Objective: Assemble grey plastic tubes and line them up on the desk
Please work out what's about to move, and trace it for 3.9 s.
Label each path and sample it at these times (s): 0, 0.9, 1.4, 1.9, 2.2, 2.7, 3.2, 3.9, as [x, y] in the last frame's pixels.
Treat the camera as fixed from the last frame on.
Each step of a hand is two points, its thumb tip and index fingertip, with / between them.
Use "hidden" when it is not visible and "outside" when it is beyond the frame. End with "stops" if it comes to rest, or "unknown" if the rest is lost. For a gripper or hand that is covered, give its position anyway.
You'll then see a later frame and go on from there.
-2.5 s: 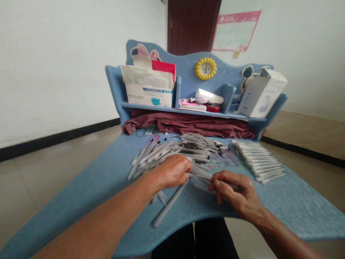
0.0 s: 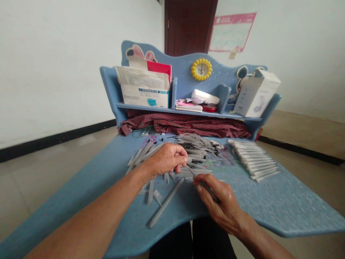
grey plastic pen tube: [202, 183] [204, 177] [208, 175] [206, 173] [205, 172] [218, 173] [218, 180] [220, 175]
small translucent pen cap: hidden [183, 161] [183, 162] [187, 176] [188, 175] [185, 166] [188, 167] [193, 163]
left hand: [188, 161]/[187, 162] [186, 157]/[186, 159] [186, 165]/[183, 167] [191, 178]/[188, 179] [190, 175]/[187, 176] [187, 167]/[184, 168] [187, 168]/[185, 168] [192, 162]/[189, 162]
right hand: [200, 190]/[193, 183] [202, 176]/[199, 177] [204, 172]/[200, 174] [201, 166]/[198, 167] [202, 166]/[200, 166] [220, 172]/[218, 171] [220, 178]/[216, 179] [215, 172]/[215, 175]

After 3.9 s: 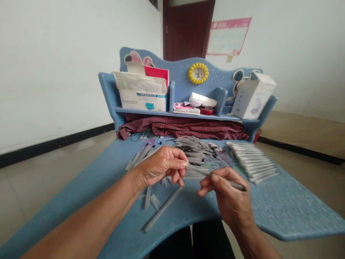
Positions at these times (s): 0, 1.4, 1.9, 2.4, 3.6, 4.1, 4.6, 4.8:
translucent grey pen tube: [163, 209] [163, 209] [163, 209] [162, 214] [175, 152] [171, 147] [167, 148] [165, 146]
left hand: [189, 166]/[186, 166] [185, 154]/[182, 159] [178, 157]/[174, 162] [176, 163]/[173, 168] [179, 145]/[182, 147] [176, 144]/[177, 146] [174, 146]/[175, 151] [172, 145]/[173, 150]

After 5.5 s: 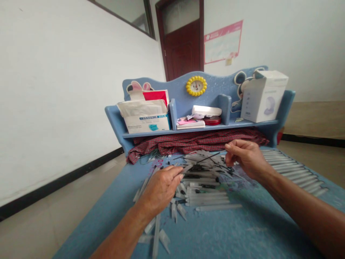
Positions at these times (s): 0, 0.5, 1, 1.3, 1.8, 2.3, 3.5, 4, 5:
translucent grey pen tube: [178, 175] [186, 180] [183, 173] [185, 177] [187, 178] [191, 184] [209, 223] [207, 206] [204, 202]
thin black ink refill: [209, 157] [203, 169] hidden hidden hidden hidden hidden hidden hidden
small black end plug: hidden hidden hidden hidden [210, 174] [209, 174] hidden [220, 187] [216, 191]
left hand: [183, 175]/[187, 174] [190, 182]/[195, 182] [187, 174]/[191, 178] [189, 178]/[193, 181] [190, 181]/[195, 182] [194, 188]/[199, 193] [214, 234]/[215, 245] [210, 217]/[216, 216] [209, 209]/[210, 216]
right hand: [225, 146]/[229, 155] [211, 164]/[212, 171] [212, 183]/[212, 188] [211, 185]/[212, 189] [212, 179]/[213, 177] [211, 179]/[211, 175] [217, 168]/[219, 167] [224, 191]/[222, 187] [217, 196]/[217, 193]

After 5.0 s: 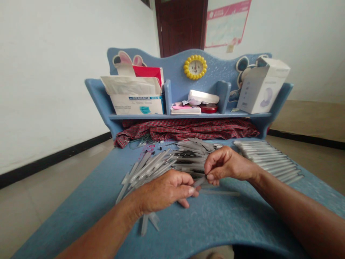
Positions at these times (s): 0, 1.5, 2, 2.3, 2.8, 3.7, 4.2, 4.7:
translucent grey pen tube: [194, 186] [194, 182] [195, 183] [196, 183] [196, 186] [196, 187] [207, 148] [206, 147]
left hand: [198, 193]/[199, 198] [198, 186]/[191, 193] [198, 188]/[192, 195] [197, 191]/[194, 196] [194, 196]/[194, 198] [193, 199]/[192, 198] [198, 187]/[197, 185] [212, 215]/[209, 218]
right hand: [208, 181]/[208, 178] [202, 175]/[212, 183] [202, 173]/[215, 184] [203, 176]/[214, 185] [202, 184]/[215, 188] [203, 193]/[206, 187] [207, 155]/[216, 164] [209, 151]/[216, 160]

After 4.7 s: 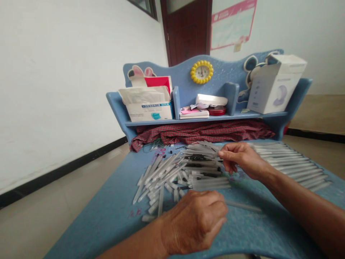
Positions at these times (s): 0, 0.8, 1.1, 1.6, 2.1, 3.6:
translucent grey pen tube: [216, 150] [219, 151] [210, 192] [207, 191] [205, 184] [199, 162]
left hand: [224, 218]/[221, 221] [177, 179]/[180, 184] [175, 189]/[181, 194] [178, 194]/[185, 196] [178, 193]/[181, 198] [180, 158]/[179, 161]
right hand: [218, 154]/[226, 162] [219, 156]/[228, 165] [224, 180]/[239, 184] [219, 183]/[233, 187] [218, 178]/[231, 183] [214, 163]/[223, 175]

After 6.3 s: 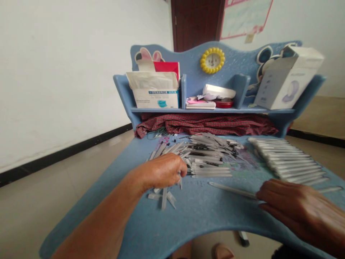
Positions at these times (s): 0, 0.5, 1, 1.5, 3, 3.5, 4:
translucent grey pen tube: [234, 191] [233, 189] [231, 189] [226, 183] [195, 156] [198, 158] hidden
thin black ink refill: hidden hidden hidden hidden [239, 155] [238, 167] [240, 167]
left hand: [176, 178]/[185, 186] [171, 178]/[184, 183] [180, 172]/[181, 178] [198, 173]/[195, 176] [192, 159]/[195, 161] [194, 161]/[198, 163] unknown
right hand: [264, 205]/[269, 215] [247, 195]/[251, 204] [241, 194]/[244, 201] [238, 187]/[240, 195] [265, 162]/[268, 170] [267, 171]/[275, 183] [268, 172]/[276, 183]

